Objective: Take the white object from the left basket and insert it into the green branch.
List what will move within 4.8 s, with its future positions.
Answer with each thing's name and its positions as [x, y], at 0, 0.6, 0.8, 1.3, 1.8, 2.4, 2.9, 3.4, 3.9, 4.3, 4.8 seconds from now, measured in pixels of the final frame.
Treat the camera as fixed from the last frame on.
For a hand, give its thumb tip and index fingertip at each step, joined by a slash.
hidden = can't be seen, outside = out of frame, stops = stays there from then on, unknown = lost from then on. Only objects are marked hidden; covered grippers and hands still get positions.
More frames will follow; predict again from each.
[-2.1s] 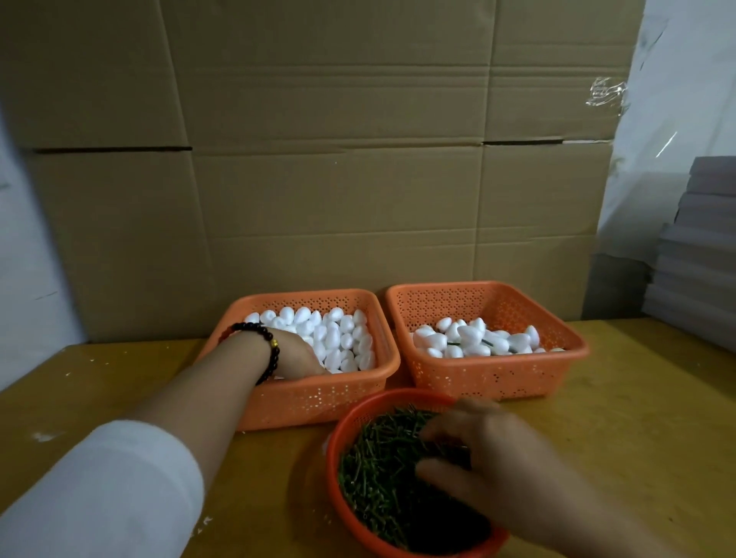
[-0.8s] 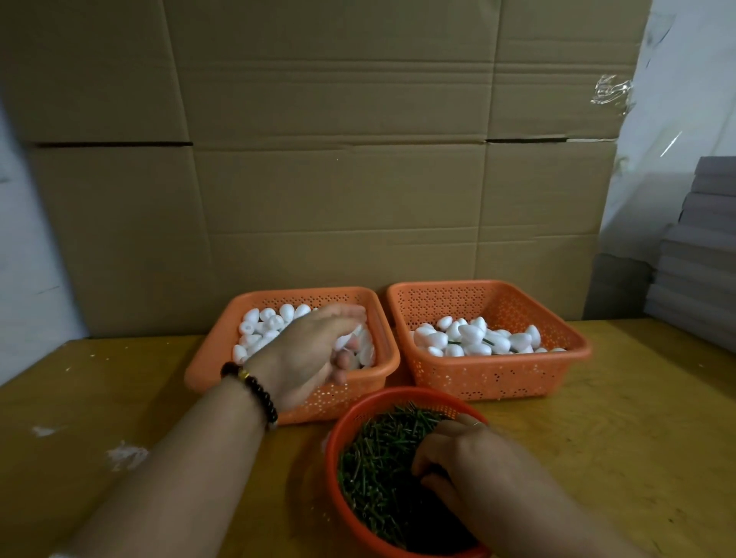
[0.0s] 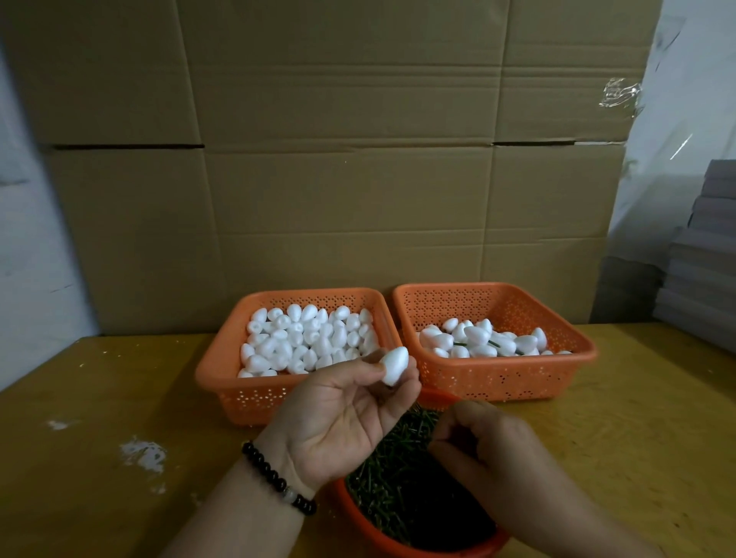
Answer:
white foam bud: [394, 366] [395, 359] [391, 361] [396, 360] [405, 372] [419, 382] [429, 389] [432, 394] [435, 396] [428, 387] [426, 388]
short green stem: hidden hidden hidden [447, 392] [442, 386] [443, 389] [445, 398] [448, 401] [450, 401] [439, 390] [434, 378]
left hand: [391, 370]/[412, 347] [392, 358]/[417, 347] [390, 362]/[410, 350] [394, 356]/[412, 353] [406, 360]/[421, 366] [422, 368]/[437, 378] [433, 382]/[442, 381] [436, 385]/[442, 383] [442, 390]/[451, 391] [425, 384]/[444, 377] [418, 377]/[454, 389]
right hand: [430, 450]/[436, 451] [435, 429]/[444, 428] [444, 415]/[452, 419] [453, 403]/[453, 397] [456, 405]/[455, 390] [451, 406]/[456, 399] [447, 410]/[451, 410] [448, 412]/[451, 416] [448, 412]/[451, 412] [439, 421]/[455, 385] [442, 424]/[451, 387]

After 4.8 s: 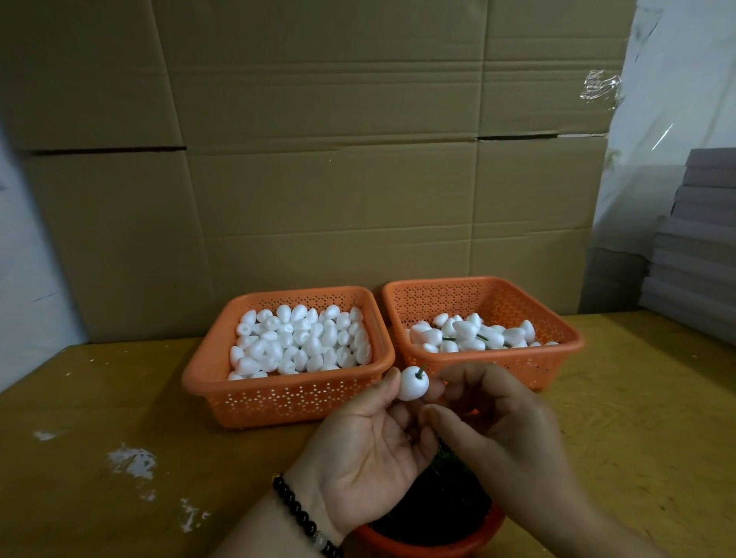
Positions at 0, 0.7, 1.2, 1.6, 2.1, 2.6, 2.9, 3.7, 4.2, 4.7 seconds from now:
white foam bud: [412, 383] [424, 391] [425, 392] [425, 390] [422, 387] [423, 395] [423, 397] [411, 385] [408, 381] [423, 384]
short green stem: [420, 373] [439, 389] [440, 390] [441, 388] [442, 384] [439, 394] [439, 397] [424, 380] [415, 366] [428, 361]
left hand: [404, 373]/[440, 383] [423, 394]/[430, 377] [427, 396]/[435, 379] [429, 393]/[432, 376] [418, 387]/[428, 370] [418, 387]/[432, 382] [421, 393]/[432, 387] [408, 380]/[426, 374] [402, 376]/[431, 373] [420, 393]/[426, 379]
right hand: [428, 418]/[436, 381] [447, 389]/[443, 393] [450, 389]/[443, 394] [448, 393]/[444, 393] [452, 391]/[445, 390] [448, 399]/[437, 393] [443, 401]/[435, 398] [443, 399]/[446, 360] [435, 408]/[440, 364] [427, 407]/[424, 380]

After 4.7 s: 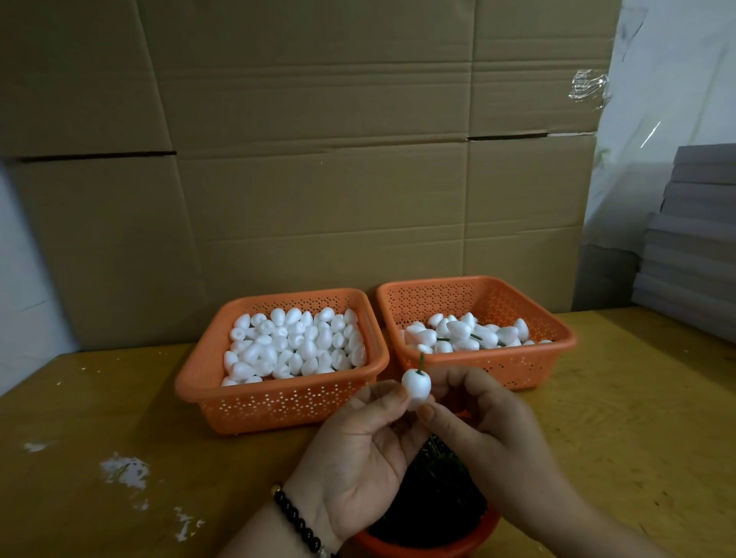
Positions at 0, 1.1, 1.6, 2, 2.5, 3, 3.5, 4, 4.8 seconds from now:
white foam bud: [416, 385] [486, 339] hidden hidden hidden hidden hidden hidden hidden
white foam bud: hidden hidden hidden hidden hidden [334, 344] [365, 348] [379, 363] [384, 361]
left hand: [413, 395]/[419, 381] [372, 375]/[374, 359] [323, 347]/[321, 340] [323, 371]/[313, 350] [311, 364]/[312, 361] [339, 351]/[335, 317] [367, 358]/[375, 330] [390, 392]/[382, 350] [398, 381]/[404, 342]
right hand: [421, 409]/[417, 382] [468, 337]/[455, 316] [400, 525]/[379, 427] [405, 503]/[382, 443] [400, 461]/[397, 446] [405, 456]/[401, 442] [409, 461]/[409, 450] [410, 455]/[413, 446] [420, 428]/[418, 426]

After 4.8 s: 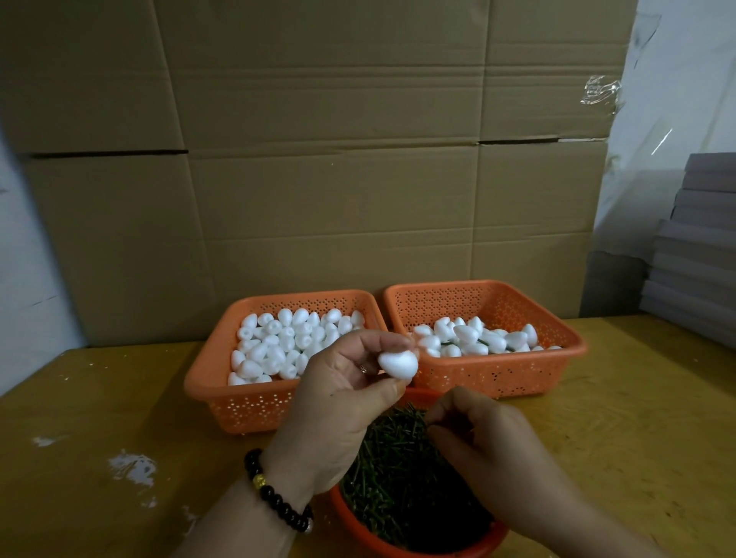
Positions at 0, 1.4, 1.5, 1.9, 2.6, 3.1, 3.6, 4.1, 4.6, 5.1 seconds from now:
white foam bud: [398, 365] [403, 379] [404, 380] [402, 378] [410, 386] [414, 392] [416, 395] [410, 388] [403, 370] [400, 369]
short green stem: hidden [448, 379] [448, 380] [434, 382] [429, 395] [432, 401] [433, 402] [426, 392] [410, 357] [412, 349]
left hand: [411, 385]/[418, 346] [402, 388]/[412, 364] [403, 389]/[414, 364] [404, 393]/[409, 358] [414, 402]/[420, 367] [419, 410]/[426, 373] [422, 412]/[427, 376] [421, 401]/[422, 368] [405, 382]/[422, 367] [406, 374]/[417, 361]
right hand: [430, 432]/[428, 431] [452, 394]/[451, 390] [452, 396]/[453, 394] [445, 398]/[441, 382] [437, 409]/[438, 405] [436, 412]/[438, 407] [433, 412]/[438, 410] [427, 420]/[436, 375] [431, 415]/[444, 370] [430, 414]/[442, 373]

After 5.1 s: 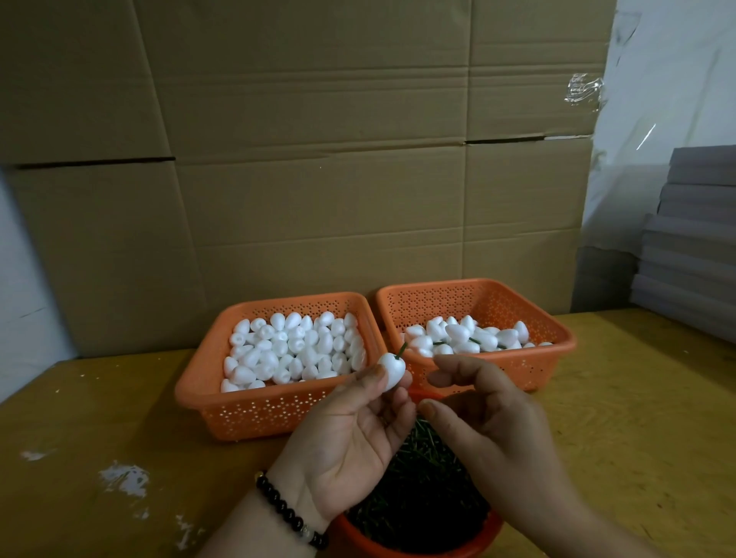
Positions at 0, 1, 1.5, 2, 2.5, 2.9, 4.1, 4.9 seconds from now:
white foam bud: [390, 370] [413, 397] [430, 397] [460, 374] hidden hidden hidden hidden
white foam bud: hidden hidden hidden hidden hidden hidden [322, 354] [376, 362]
left hand: [395, 376]/[407, 362] [420, 410]/[410, 339] [428, 406]/[425, 348] [427, 398]/[415, 353] [372, 365]/[368, 344] [348, 338]/[356, 345] [321, 355]/[335, 355] [380, 368]/[382, 350]
right hand: [420, 414]/[431, 373] [422, 424]/[408, 371] [424, 405]/[425, 394] [446, 384]/[445, 381] [467, 338]/[487, 294] [396, 487]/[382, 417] [407, 475]/[383, 454] [395, 489]/[375, 464]

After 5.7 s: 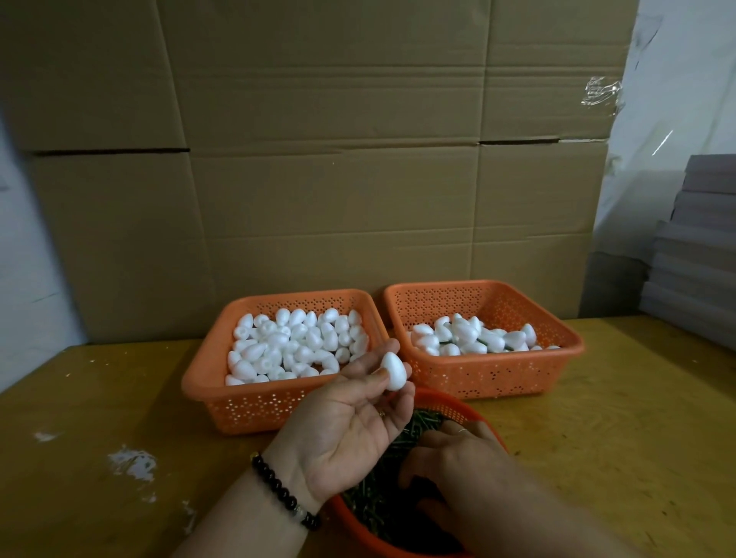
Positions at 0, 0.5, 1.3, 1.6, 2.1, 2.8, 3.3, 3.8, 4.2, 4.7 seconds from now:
white foam bud: [392, 372] [395, 380] [387, 364] [398, 375] [409, 381] [416, 386] stops
short green stem: hidden hidden hidden [430, 386] [430, 391] [435, 395] stops
left hand: [396, 378]/[409, 346] [409, 400]/[407, 360] [387, 365]/[396, 342] [400, 379]/[411, 360] [416, 388]/[416, 362] [422, 395]/[421, 364] [428, 397]/[423, 364] stops
right hand: [403, 490]/[383, 463] [406, 465]/[389, 446] [427, 419]/[414, 408] [442, 404]/[441, 390] [436, 408]/[446, 411] stops

